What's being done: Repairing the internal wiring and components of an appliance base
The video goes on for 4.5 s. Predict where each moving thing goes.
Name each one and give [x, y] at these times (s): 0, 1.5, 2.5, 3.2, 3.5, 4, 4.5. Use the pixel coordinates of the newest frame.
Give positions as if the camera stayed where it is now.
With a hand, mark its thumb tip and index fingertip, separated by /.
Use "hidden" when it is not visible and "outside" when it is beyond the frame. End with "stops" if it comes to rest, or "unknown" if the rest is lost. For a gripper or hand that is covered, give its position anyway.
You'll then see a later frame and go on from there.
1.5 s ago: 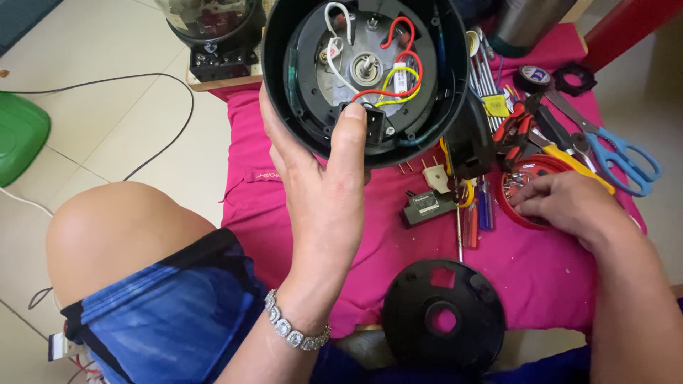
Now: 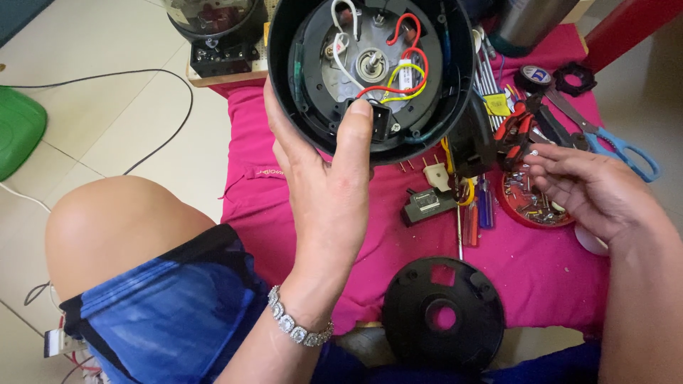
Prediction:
small silver screw: hidden hidden hidden [539, 149] [548, 144] [535, 134] hidden
right hand: [554, 160]/[540, 145] [567, 192]/[570, 190] [532, 208]/[547, 208] [552, 145]/[542, 144] [563, 141]/[554, 140] [563, 152]/[547, 133] [553, 149]/[539, 140]

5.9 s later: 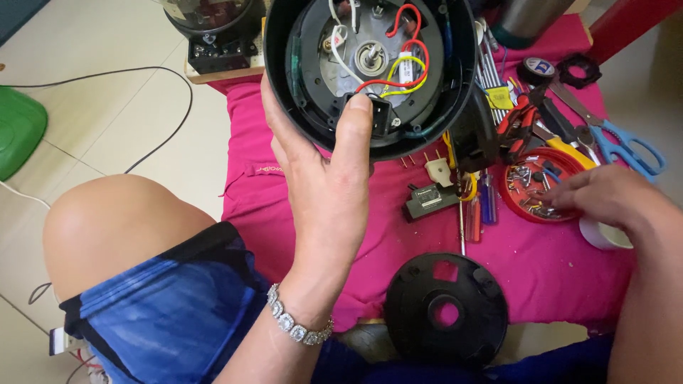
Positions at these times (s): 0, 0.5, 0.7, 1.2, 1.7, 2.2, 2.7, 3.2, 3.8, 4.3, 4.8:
right hand: [554, 201]/[552, 201] [547, 204]/[552, 203] [532, 210]/[539, 206] [537, 194]/[552, 209] [532, 204]/[547, 209] [531, 179]/[532, 178] [569, 199]/[579, 201] [574, 194]/[585, 197] [549, 202]/[560, 211] [560, 156]/[549, 160] [566, 186]/[585, 191]

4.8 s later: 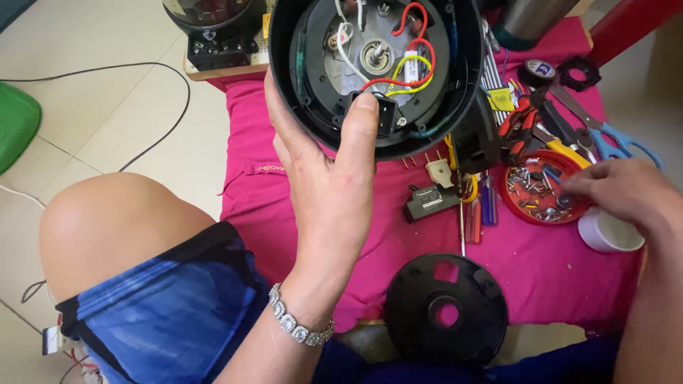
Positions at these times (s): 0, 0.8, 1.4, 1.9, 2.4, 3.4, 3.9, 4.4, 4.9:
right hand: [564, 186]/[582, 192] [537, 198]/[539, 196] [550, 191]/[552, 192] [540, 199]/[542, 197] [564, 180]/[559, 185] [590, 185]/[603, 181] [579, 183]/[580, 176] [575, 212]/[594, 204] [569, 203]/[595, 212]

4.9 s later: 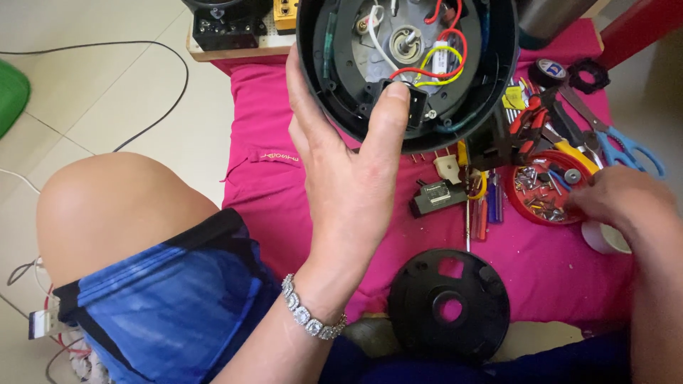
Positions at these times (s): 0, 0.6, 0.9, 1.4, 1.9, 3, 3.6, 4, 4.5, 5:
left hand: [401, 101]/[295, 46] [401, 101]/[298, 48] [401, 104]/[302, 48] [403, 105]/[310, 44] [403, 103]/[308, 45] [404, 103]/[307, 47] [404, 103]/[307, 49] [402, 104]/[306, 48] [410, 103]/[314, 44] [406, 105]/[314, 46]
right hand: [568, 203]/[593, 212] [585, 174]/[573, 170] [573, 183]/[564, 183] [566, 197]/[557, 196] [560, 209]/[553, 208] [555, 208]/[564, 206] [541, 214]/[555, 207] [536, 212]/[563, 215] [532, 202]/[530, 200] [534, 195]/[524, 187]

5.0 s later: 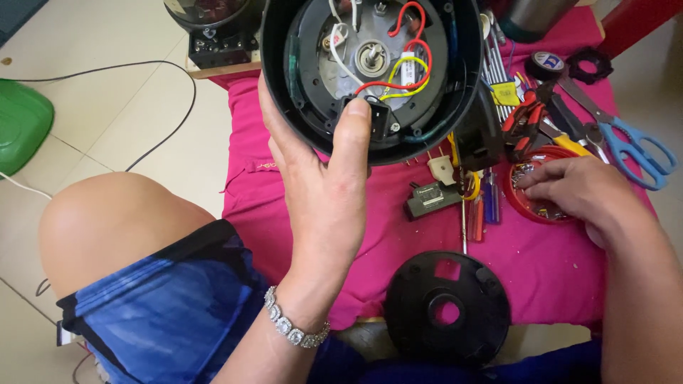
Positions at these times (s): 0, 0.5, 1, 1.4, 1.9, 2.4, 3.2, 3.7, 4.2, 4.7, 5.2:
right hand: [531, 194]/[521, 186] [536, 185]/[529, 181] [520, 183]/[521, 182] [551, 172]/[548, 171] [535, 181]/[525, 178] [547, 182]/[541, 178] [544, 183]/[545, 179] [549, 178]/[546, 178] [522, 179]/[523, 176] [562, 149]/[551, 150] [560, 170]/[566, 169]

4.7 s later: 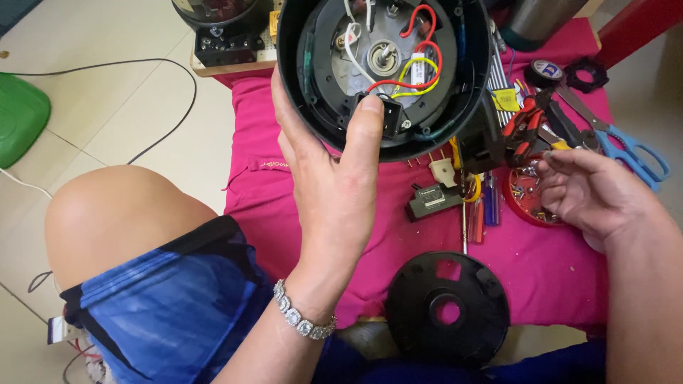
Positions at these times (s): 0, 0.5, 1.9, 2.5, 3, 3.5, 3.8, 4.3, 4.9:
right hand: [560, 154]/[549, 155] [558, 175]/[563, 174] [538, 180]/[546, 181] [540, 179]/[540, 180] [586, 121]/[596, 107] [569, 123]/[572, 105] [557, 171]/[559, 166] [534, 174]/[535, 171] [579, 143]/[572, 139]

